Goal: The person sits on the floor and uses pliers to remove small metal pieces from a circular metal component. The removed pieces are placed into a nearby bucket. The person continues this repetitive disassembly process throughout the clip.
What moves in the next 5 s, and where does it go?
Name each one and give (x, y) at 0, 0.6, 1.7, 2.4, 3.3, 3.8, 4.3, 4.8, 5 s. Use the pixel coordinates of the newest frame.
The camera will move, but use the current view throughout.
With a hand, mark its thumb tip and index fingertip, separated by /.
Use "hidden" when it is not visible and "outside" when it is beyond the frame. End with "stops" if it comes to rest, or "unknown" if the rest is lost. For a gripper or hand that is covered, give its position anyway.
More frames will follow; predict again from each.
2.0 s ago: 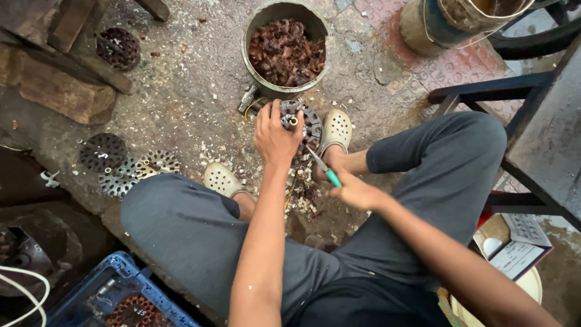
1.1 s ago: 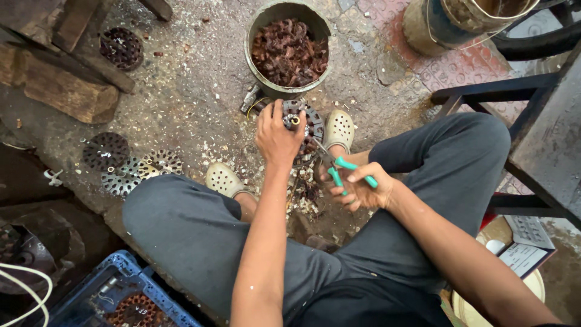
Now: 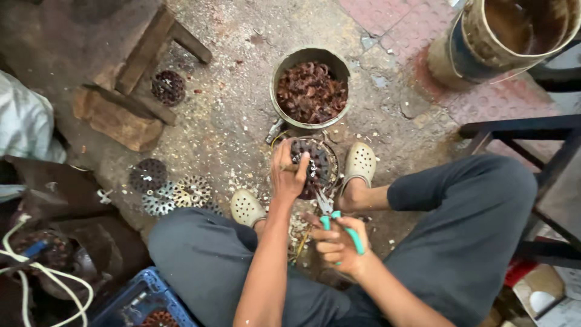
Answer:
green-handled long-nose pliers: (330, 215) (350, 212) (354, 212) (368, 228) (350, 207) (348, 208) (348, 211) (343, 211) (358, 198)
round slotted motor stator with shaft: (306, 165) (316, 176) (317, 178) (316, 180) (314, 178) stops
left hand: (306, 154)/(292, 138) (313, 159)/(314, 141) (322, 161)/(315, 144) (320, 160)/(313, 145) (318, 159)/(310, 142) (320, 157)/(310, 141) (319, 158)/(310, 142) stops
right hand: (343, 214)/(314, 219) (355, 221)/(337, 221) (364, 236)/(365, 211) (376, 252)/(367, 218) (362, 228)/(345, 213) (346, 223)/(348, 226) (346, 225)/(348, 221) (345, 235)/(341, 214) (371, 227)/(369, 198)

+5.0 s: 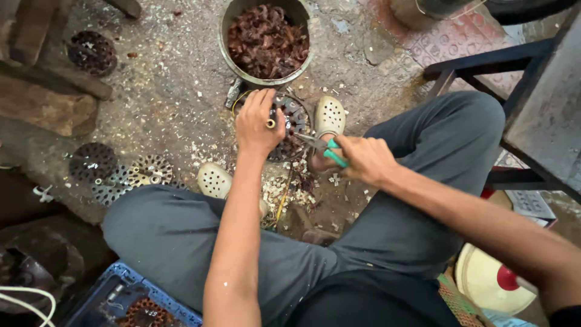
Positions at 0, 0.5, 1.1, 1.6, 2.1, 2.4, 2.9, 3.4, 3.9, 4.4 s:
green-handled long-nose pliers: (328, 147) (321, 154) (325, 158) (324, 163) (338, 162) (332, 157) (326, 162) (326, 163) (329, 162) (312, 178)
right hand: (343, 174)/(338, 145) (331, 164)/(316, 152) (320, 176)/(312, 172) (328, 173)/(332, 156) (346, 177)/(340, 140) (340, 170)/(336, 133) (329, 166)/(326, 153) (330, 173)/(330, 146) (316, 168)/(318, 173) (309, 194)/(311, 194)

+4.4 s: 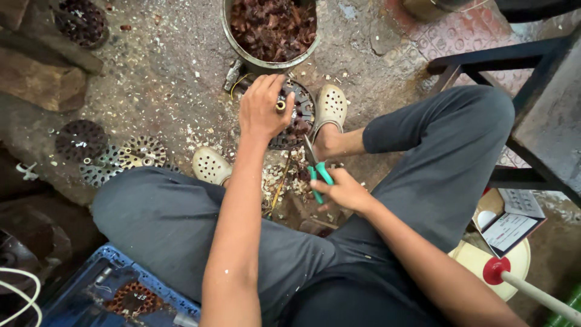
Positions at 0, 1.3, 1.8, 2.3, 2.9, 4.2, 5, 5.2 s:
green-handled long-nose pliers: (316, 167) (322, 162) (323, 166) (334, 131) (327, 153) (321, 154) (390, 154) (365, 100)
clump of copper winding wire: hidden (297, 131) (301, 130) (299, 121) (299, 126) (302, 125) (393, 108) (360, 49)
right hand: (312, 184)/(314, 184) (325, 183)/(323, 176) (326, 186)/(318, 172) (346, 148)/(339, 118) (315, 163)/(321, 171) (329, 175)/(312, 171) (387, 182)/(369, 164) (364, 122)/(353, 104)

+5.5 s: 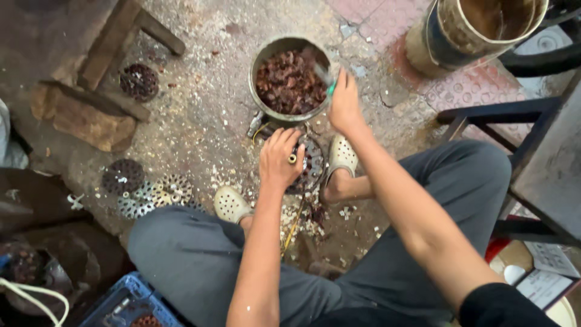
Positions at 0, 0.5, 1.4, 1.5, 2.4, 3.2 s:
green-handled long-nose pliers: (331, 87) (353, 145) (342, 189) (337, 191) (367, 223) (359, 165)
right hand: (338, 107)/(343, 77) (351, 160)/(345, 146) (351, 207)/(351, 168) (350, 205)/(349, 169) (355, 233)/(346, 230) (358, 176)/(356, 149)

